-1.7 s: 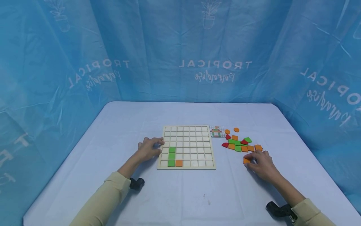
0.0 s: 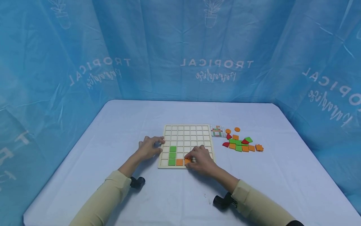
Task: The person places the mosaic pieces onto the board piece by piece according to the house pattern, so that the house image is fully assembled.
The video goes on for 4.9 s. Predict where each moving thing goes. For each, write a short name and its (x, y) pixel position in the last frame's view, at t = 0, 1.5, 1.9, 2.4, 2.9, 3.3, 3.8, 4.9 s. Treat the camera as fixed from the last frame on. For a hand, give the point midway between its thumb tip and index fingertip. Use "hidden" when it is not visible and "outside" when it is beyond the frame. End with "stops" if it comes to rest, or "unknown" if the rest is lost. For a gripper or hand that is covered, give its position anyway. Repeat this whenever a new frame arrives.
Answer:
green square tile: (232, 141) (232, 141) (232, 141) (232, 140) (232, 141) (228, 140) (211, 150) (195, 162)
right hand: (181, 161) (212, 144) (225, 140) (227, 140) (227, 141) (223, 141) (205, 150) (190, 162)

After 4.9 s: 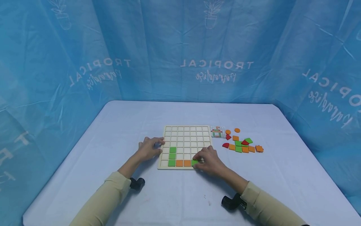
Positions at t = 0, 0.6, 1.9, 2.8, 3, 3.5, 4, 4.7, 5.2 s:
green square tile: (249, 141) (249, 141) (249, 141) (248, 141) (248, 141) (250, 140) (238, 139) (204, 150) (195, 155)
right hand: (189, 163) (190, 163) (244, 138) (243, 141) (243, 141) (245, 139) (233, 139) (199, 149) (190, 155)

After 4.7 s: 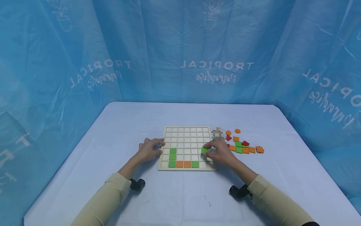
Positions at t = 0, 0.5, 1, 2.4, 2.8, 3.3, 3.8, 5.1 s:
green square tile: (204, 151) (195, 156) stops
green square tile: (239, 150) (239, 150) (239, 150) (239, 150) (238, 150) (238, 152) (239, 156) (201, 149)
right hand: (200, 150) (190, 156) (189, 157) (228, 148) (233, 148) (233, 153) (232, 155) (195, 149)

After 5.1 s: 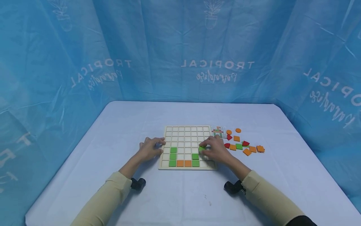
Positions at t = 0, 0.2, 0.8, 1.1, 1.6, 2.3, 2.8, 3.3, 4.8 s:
orange square tile: (260, 148) (260, 148) (260, 148) (260, 148) (260, 148) (260, 148) (260, 149) (260, 149) (185, 143)
right hand: (196, 149) (192, 148) (189, 150) (189, 149) (201, 145) (237, 143) (254, 148) (255, 149) (180, 143)

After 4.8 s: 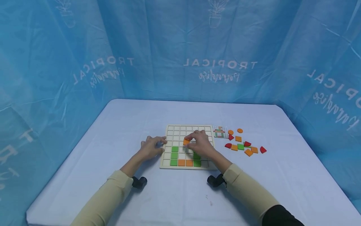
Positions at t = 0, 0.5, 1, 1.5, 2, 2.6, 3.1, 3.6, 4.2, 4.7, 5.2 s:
orange square tile: (186, 142) (176, 142) stops
orange square tile: (235, 148) (235, 148) (235, 148) (235, 148) (235, 148) (234, 148) (234, 148) (234, 148) (212, 143) (189, 141) (183, 141)
right hand: (182, 142) (171, 142) (170, 142) (171, 142) (191, 139) (224, 144) (230, 147) (229, 147) (208, 143) (185, 141) (179, 141)

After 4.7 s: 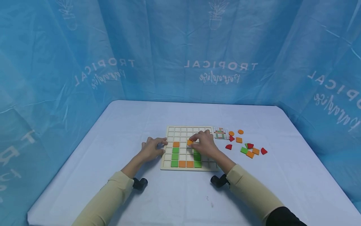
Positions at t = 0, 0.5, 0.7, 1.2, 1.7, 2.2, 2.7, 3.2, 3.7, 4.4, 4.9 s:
orange square tile: (239, 140) (239, 140) (239, 140) (239, 140) (239, 140) (239, 140) (239, 140) (239, 140) (239, 140) (224, 138) (200, 141)
right hand: (186, 142) (179, 142) (179, 143) (179, 144) (190, 138) (219, 135) (234, 137) (234, 140) (234, 140) (219, 138) (195, 141)

